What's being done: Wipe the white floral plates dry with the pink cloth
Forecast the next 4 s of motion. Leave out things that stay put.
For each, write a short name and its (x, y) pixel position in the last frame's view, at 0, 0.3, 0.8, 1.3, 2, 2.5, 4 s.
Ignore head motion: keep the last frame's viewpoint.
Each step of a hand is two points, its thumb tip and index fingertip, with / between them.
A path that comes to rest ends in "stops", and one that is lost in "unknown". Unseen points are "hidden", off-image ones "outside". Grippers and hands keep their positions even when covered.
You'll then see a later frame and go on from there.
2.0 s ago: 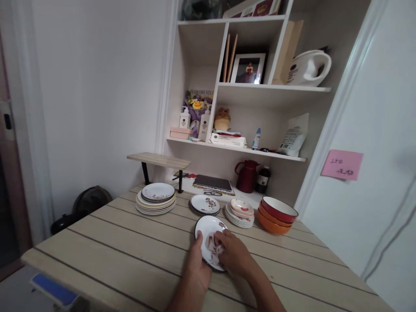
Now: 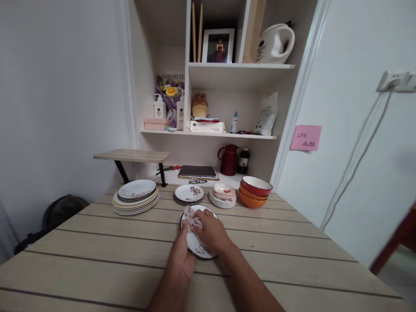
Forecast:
pink cloth: (193, 219) (207, 218) (191, 218) (207, 229) (189, 227) (206, 223) (210, 216)
right hand: (195, 227)/(195, 219) (207, 219)/(209, 215) (196, 226)/(191, 219) (217, 231)/(210, 233) (198, 250)/(182, 225) (215, 230)/(211, 230) (214, 218)/(213, 216)

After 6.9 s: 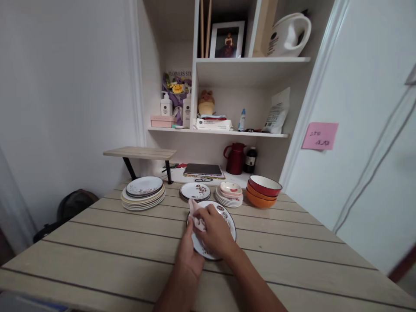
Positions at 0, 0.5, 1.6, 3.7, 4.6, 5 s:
white floral plate with dark rim: (212, 230) (199, 225) (212, 232) (207, 229) (208, 228) (205, 234)
pink cloth: (197, 216) (210, 221) (205, 207) (208, 222) (215, 217) (207, 214)
left hand: (196, 218)/(205, 214) (186, 218)/(195, 215) (203, 220)/(209, 216) (188, 215)/(184, 211) (216, 238)/(227, 222) (208, 221)/(209, 203)
right hand: (197, 226)/(197, 217) (210, 225)/(211, 221) (205, 216)/(207, 197) (219, 217)/(209, 216) (231, 210)/(211, 214) (220, 215)/(208, 213)

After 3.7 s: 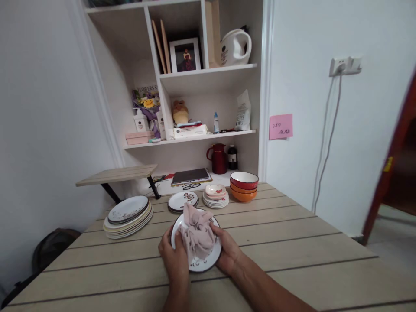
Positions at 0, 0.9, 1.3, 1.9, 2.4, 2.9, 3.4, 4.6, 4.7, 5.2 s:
white floral plate with dark rim: (196, 240) (197, 239) (193, 246) (204, 229) (208, 224) (203, 241) (206, 233) (202, 240) (202, 242) (207, 232)
pink cloth: (196, 233) (204, 225) (195, 225) (202, 229) (210, 230) (186, 230) (206, 229) (187, 224) (186, 225) (209, 228)
left hand: (175, 231)/(172, 228) (207, 246)/(216, 227) (196, 231)/(195, 213) (208, 244)/(209, 224) (215, 252)/(226, 233) (196, 238)/(194, 218) (219, 254)/(225, 230) (201, 235)/(198, 216) (199, 235)/(195, 216) (218, 250)/(223, 228)
right hand: (206, 225)/(197, 226) (215, 215)/(198, 223) (205, 223)/(195, 224) (217, 215)/(207, 217) (223, 212)/(211, 216) (214, 218)/(201, 221) (220, 215)/(210, 221) (214, 217)/(202, 219) (213, 219)/(201, 220) (220, 215)/(210, 220)

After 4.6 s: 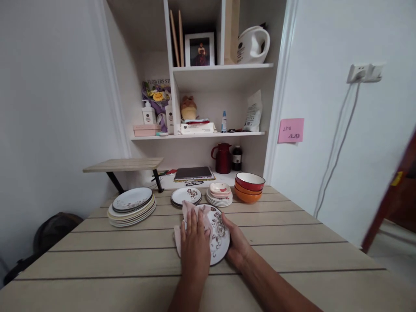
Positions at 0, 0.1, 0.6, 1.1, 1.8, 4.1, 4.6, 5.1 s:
white floral plate with dark rim: (205, 235) (205, 236) (210, 228) (204, 245) (213, 228) (187, 197) (186, 197) (184, 193)
pink cloth: (190, 218) (190, 219) (213, 224) (193, 220) (194, 221) (166, 230) stops
left hand: (204, 230)/(202, 211) (203, 230)/(199, 211) (221, 246)/(227, 225) (205, 233)/(204, 212) (205, 233)/(203, 212) (172, 238)/(180, 226) (173, 239)/(181, 227) (175, 237)/(181, 229)
right hand: (219, 214)/(206, 215) (218, 216)/(205, 216) (224, 212)/(214, 216) (214, 219)/(204, 219) (224, 212)/(214, 211) (198, 199)/(195, 210) (198, 199)/(196, 211) (183, 207)/(186, 214)

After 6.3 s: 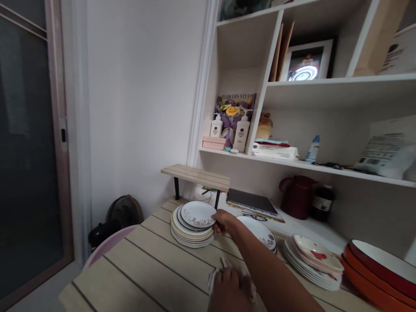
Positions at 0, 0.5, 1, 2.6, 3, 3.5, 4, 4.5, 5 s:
white floral plate with dark rim: hidden hidden (238, 248) (319, 288) (316, 291) (322, 297) outside outside outside
pink cloth: (228, 274) (229, 274) (224, 277) hidden (252, 256) (283, 281) (283, 287) (274, 268) (290, 286)
left hand: (250, 292)/(247, 282) (247, 288)/(246, 275) (238, 290)/(246, 268) unknown

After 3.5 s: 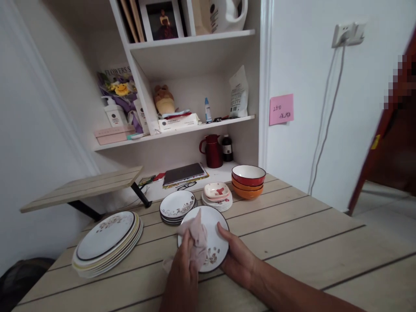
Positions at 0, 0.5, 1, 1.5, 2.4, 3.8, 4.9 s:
white floral plate with dark rim: (203, 238) (194, 267) (197, 258) (195, 268) (193, 265) (200, 249) (209, 235)
pink cloth: (193, 239) (193, 244) (180, 238) (192, 243) (181, 238) (202, 247) (179, 257)
left hand: (192, 260)/(188, 234) (201, 266)/(210, 259) (188, 252)/(190, 237) (198, 262)/(205, 245) (192, 257)/(190, 234) (225, 281)/(222, 251) (167, 268)/(173, 244)
right hand: (216, 223)/(201, 228) (209, 235)/(191, 249) (213, 230)/(191, 240) (210, 236)/(191, 246) (211, 235)/(191, 244) (214, 229)/(197, 240) (221, 225)/(211, 225)

